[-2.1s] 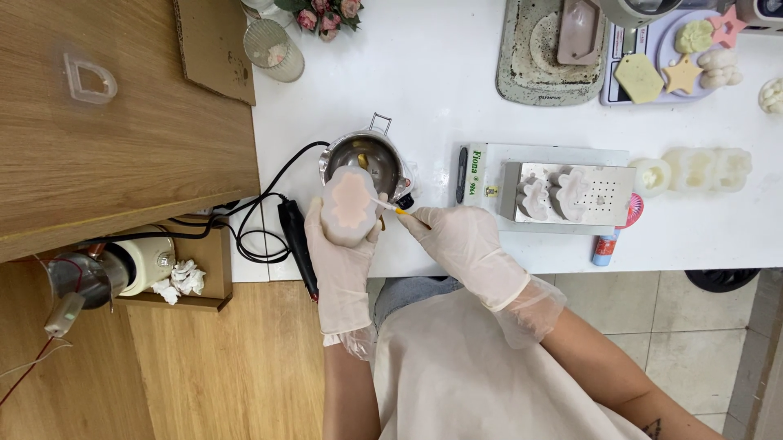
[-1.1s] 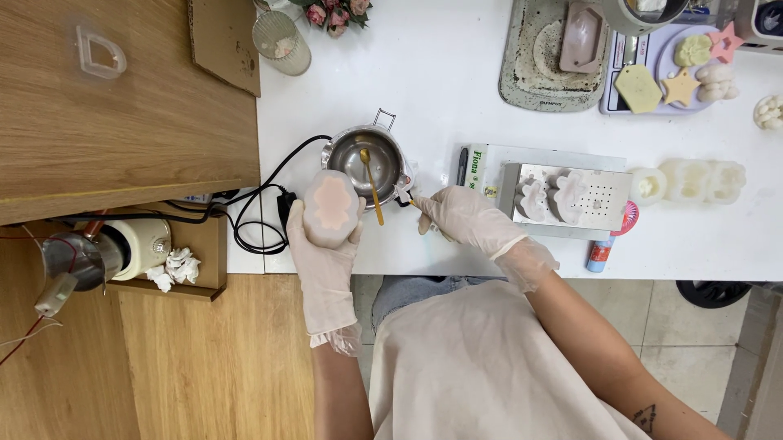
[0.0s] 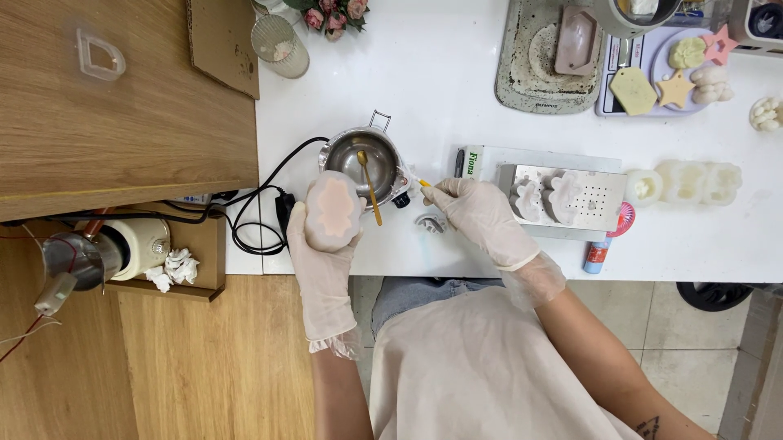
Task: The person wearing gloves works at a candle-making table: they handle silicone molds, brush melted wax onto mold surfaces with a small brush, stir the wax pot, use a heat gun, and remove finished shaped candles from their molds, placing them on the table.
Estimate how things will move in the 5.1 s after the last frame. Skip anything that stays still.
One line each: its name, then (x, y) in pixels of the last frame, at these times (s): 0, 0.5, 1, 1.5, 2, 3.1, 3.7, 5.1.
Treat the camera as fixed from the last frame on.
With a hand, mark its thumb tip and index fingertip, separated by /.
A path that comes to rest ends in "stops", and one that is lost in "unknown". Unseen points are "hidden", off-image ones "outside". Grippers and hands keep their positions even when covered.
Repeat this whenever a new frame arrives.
translucent silicone mold with pink wax: (333, 210) (337, 208) (351, 206) (358, 208) (375, 203) (369, 209) (366, 212) (364, 215)
yellow-handled craft knife: (425, 185) (431, 173) (414, 196) (404, 197) (427, 183) (422, 225) (416, 224) (400, 219)
left hand: (297, 202)/(319, 182) (301, 205)/(317, 177) (328, 202)/(335, 167) (318, 196)/(344, 164) (393, 220)/(348, 161) (392, 240)/(360, 171) (385, 238)/(356, 173) (380, 239)/(355, 185)
right hand: (427, 192)/(430, 204) (433, 179)/(432, 197) (419, 205)/(420, 211) (410, 209)/(424, 210) (430, 197)/(433, 198) (428, 237)/(441, 228) (424, 237)/(454, 238) (404, 228)/(436, 230)

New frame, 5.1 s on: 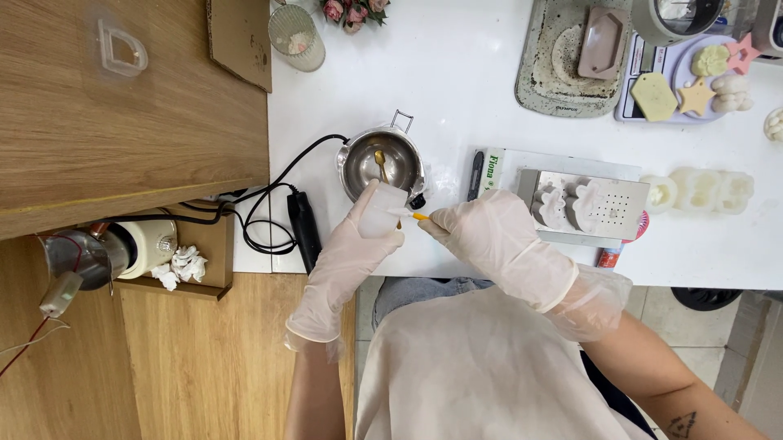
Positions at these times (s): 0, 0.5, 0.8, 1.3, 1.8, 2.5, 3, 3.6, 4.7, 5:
yellow-handled craft knife: (420, 218) (418, 214) (418, 201) (426, 203) (427, 192) (410, 209) (425, 185) (437, 214) stops
right hand: (424, 228)/(456, 231) (422, 223)/(448, 228) (420, 212)/(446, 215) (433, 216)/(458, 218) (430, 207)/(448, 203) (423, 217)/(436, 213) (429, 200)/(450, 200) (448, 229)/(460, 221) (441, 230)/(474, 239) (437, 228)/(472, 243)

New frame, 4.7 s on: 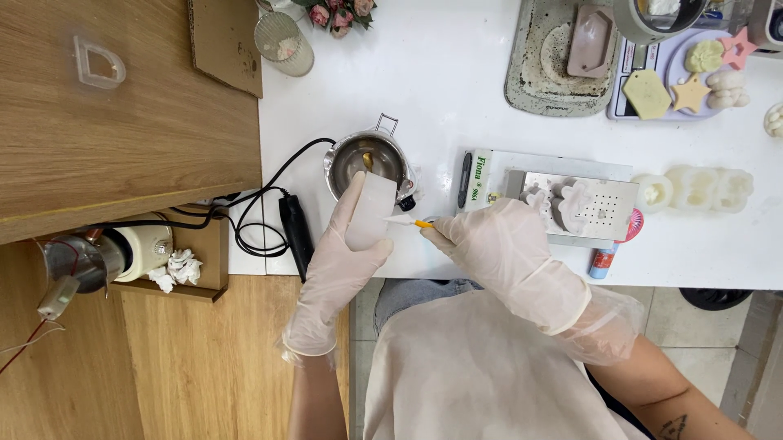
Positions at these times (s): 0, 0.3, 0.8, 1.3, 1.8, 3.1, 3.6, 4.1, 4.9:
translucent silicone mold with pink wax: (371, 211) (372, 210) (383, 213) (375, 214) (379, 217) (382, 222) (380, 225) (384, 230) (373, 221)
yellow-handled craft knife: (423, 224) (419, 222) (413, 207) (435, 212) (431, 216) (429, 220) (417, 218) (408, 207) (398, 195)
left hand: (388, 240)/(360, 171) (388, 239)/(361, 171) (398, 243)/(376, 176) (391, 245)/(370, 176) (392, 249)/(373, 178) (391, 259)/(387, 189) (388, 261)/(384, 193) (391, 260)/(384, 201) (386, 251)/(373, 192)
right hand: (427, 234)/(461, 241) (423, 232)/(459, 245) (415, 219)/(442, 224) (438, 226)/(463, 227) (437, 232)/(465, 231) (440, 235)/(467, 234) (430, 232)/(446, 229) (426, 220)/(445, 218) (402, 208)/(434, 210)

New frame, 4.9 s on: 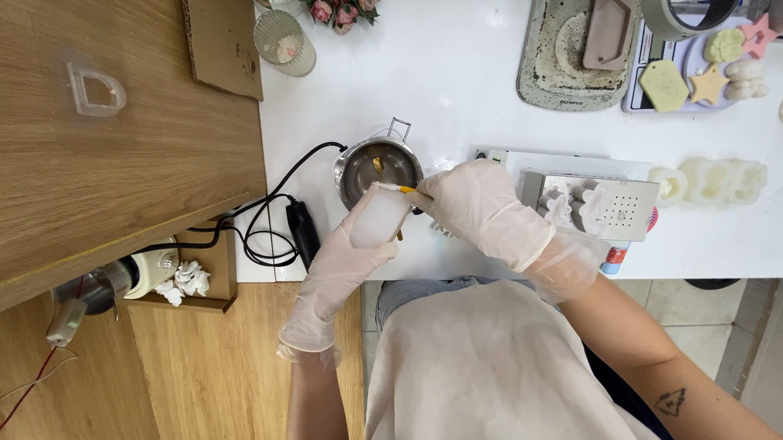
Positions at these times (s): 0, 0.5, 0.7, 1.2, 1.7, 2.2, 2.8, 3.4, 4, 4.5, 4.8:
translucent silicone mold with pink wax: (379, 216) (376, 215) (378, 217) (374, 217) (365, 220) (355, 217) (363, 215) (390, 242) (514, 263) (579, 184) (627, 46)
yellow-handled craft knife: (405, 189) (412, 207) (412, 198) (409, 202) (419, 193) (410, 232) (433, 195) (459, 203) (597, 242) (643, 207) outside
left hand: (393, 247)/(379, 186) (392, 246)/(375, 185) (391, 250)/(378, 184) (386, 250)/(365, 179) (375, 254)/(366, 198) (381, 244)/(347, 185) (329, 219)/(370, 190) (352, 258)/(384, 202) (512, 310)/(505, 213) (554, 159)/(563, 152) (609, 32)/(603, 28)
right hand: (409, 203)/(441, 205) (418, 220)/(440, 216) (416, 210)/(440, 210) (414, 213)/(440, 212) (423, 202)/(440, 205) (417, 242)/(438, 237) (434, 210)/(447, 205) (464, 217)/(454, 217) (573, 244)/(554, 219) (634, 214)/(598, 206) outside/(736, 179)

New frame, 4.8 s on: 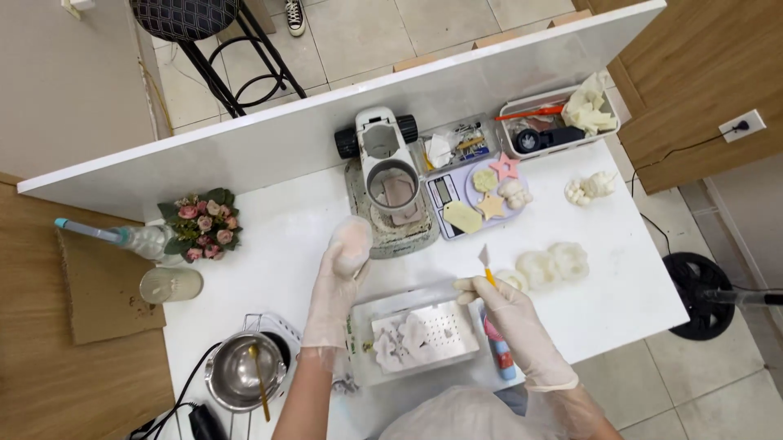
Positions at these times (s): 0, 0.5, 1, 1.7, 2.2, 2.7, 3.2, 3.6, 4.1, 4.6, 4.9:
translucent silicone mold with pink wax: (351, 244) hidden hidden (365, 200) stops
yellow-handled craft knife: (489, 276) (462, 211) (440, 216) (477, 216) (368, 310) (401, 329) (496, 350) (492, 314) (458, 309) (456, 304) (473, 298)
left hand: (333, 245)/(344, 235) (344, 199)/(355, 189) (343, 192)/(353, 187) (346, 281)/(347, 266) outside outside outside/(292, 439) (446, 421)/(409, 378) (409, 354)/(361, 346) (410, 356)/(376, 340) (408, 353)/(372, 334)
right hand: (477, 284)/(458, 289) (452, 213)/(445, 224) (429, 218)/(426, 231) (463, 224)/(456, 235) (368, 320)/(363, 343) (399, 341)/(385, 345) (500, 357)/(477, 352) (502, 326)/(499, 312) (454, 320)/(448, 319) (451, 315)/(443, 311) (466, 308)/(457, 305)

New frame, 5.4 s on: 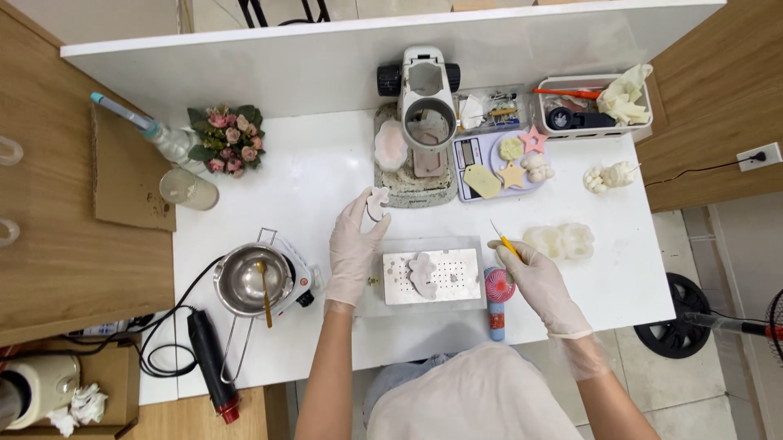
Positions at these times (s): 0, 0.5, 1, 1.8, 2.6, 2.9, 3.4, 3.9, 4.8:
yellow-handled craft knife: (508, 246) (534, 237) (468, 176) (441, 133) (522, 225) (485, 226) (390, 286) (368, 286) (233, 377)
small gray cloud-shaped mold: (377, 203) (405, 175) (398, 171) (390, 179) (390, 179) (390, 179) (390, 179) (390, 179) hidden
large gray cloud-shaped mold: (422, 274) (422, 274) (422, 274) (422, 274) (419, 277) (387, 286) (307, 366) (270, 347) (166, 424)
mauve tag-shaped mold: (428, 156) (428, 156) (428, 156) (425, 130) (424, 147) (424, 147) (424, 147) (424, 147) hidden
left hand: (388, 220)/(368, 189) (405, 192)/(401, 165) (399, 185)/(385, 177) (420, 264)/(380, 239) (442, 289)/(402, 251) (418, 300)/(370, 259) (267, 391)/(277, 343) (241, 350)/(263, 337) (131, 438)/(146, 410)
right hand: (500, 252)/(491, 248) (525, 242)/(515, 241) (459, 177)/(461, 187) (408, 147)/(440, 132) (513, 229)/(503, 226) (484, 236)/(466, 237) (397, 296)/(387, 299) (374, 298)/(372, 285) (236, 386)/(239, 389)

